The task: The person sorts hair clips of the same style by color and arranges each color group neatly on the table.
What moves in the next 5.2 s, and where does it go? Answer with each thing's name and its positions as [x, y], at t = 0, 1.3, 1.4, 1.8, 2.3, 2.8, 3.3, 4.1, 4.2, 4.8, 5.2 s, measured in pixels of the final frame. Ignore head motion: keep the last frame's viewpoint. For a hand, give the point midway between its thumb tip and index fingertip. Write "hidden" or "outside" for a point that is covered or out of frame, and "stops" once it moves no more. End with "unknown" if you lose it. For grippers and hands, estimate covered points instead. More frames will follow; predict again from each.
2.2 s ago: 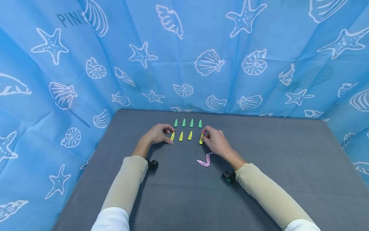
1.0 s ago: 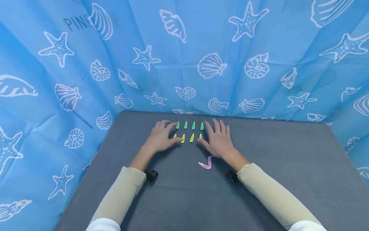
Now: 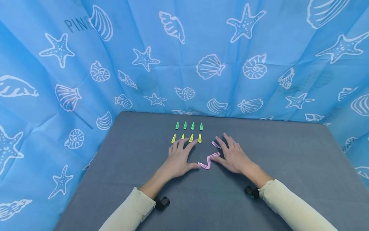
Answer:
pink hair clip: [204, 166] [205, 167] [205, 167] [198, 154] [175, 154] [170, 151] [166, 147] [166, 153] stops
pink hair clip: [216, 144] [216, 144] [216, 144] [216, 144] [216, 144] [216, 144] [216, 143] [218, 141] [219, 142] [224, 146] [215, 144]
left hand: [202, 153] [209, 165] [208, 166] [202, 154] [179, 149] [172, 150] [170, 147] [171, 152] stops
right hand: [218, 148] [218, 144] [218, 144] [219, 144] [218, 144] [219, 144] [219, 144] [221, 143] [223, 143] [229, 145] [216, 145]

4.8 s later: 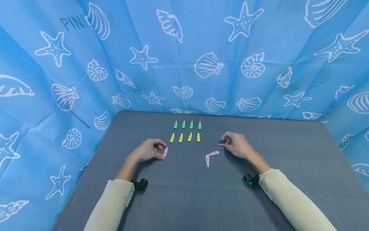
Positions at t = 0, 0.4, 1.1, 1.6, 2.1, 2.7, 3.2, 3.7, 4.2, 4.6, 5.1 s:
pink hair clip: [222, 144] [213, 143] [184, 154] [176, 154] stops
pink hair clip: [208, 160] [208, 160] [208, 160] [208, 160] [208, 160] [208, 160] [208, 160] [208, 161] [205, 158] [203, 156] [194, 155]
right hand: [227, 144] [215, 143] [187, 152] [179, 151] [180, 142] [199, 149] [207, 157] [210, 161] [210, 162] [207, 158] [197, 152]

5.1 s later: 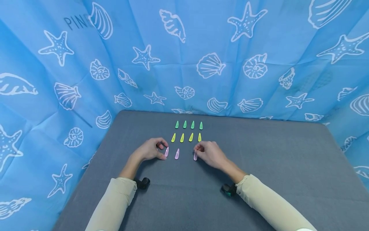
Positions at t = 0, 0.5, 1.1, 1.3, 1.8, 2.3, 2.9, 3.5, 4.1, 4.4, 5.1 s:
pink hair clip: [216, 153] [216, 153] [216, 153] [216, 153] [216, 153] [216, 153] [215, 154] [214, 152] [212, 152] [209, 153] [197, 154]
right hand: [198, 152] [191, 150] [193, 140] [194, 137] [201, 143] [213, 149] [218, 155] [222, 155] [216, 152] [211, 151] [200, 151]

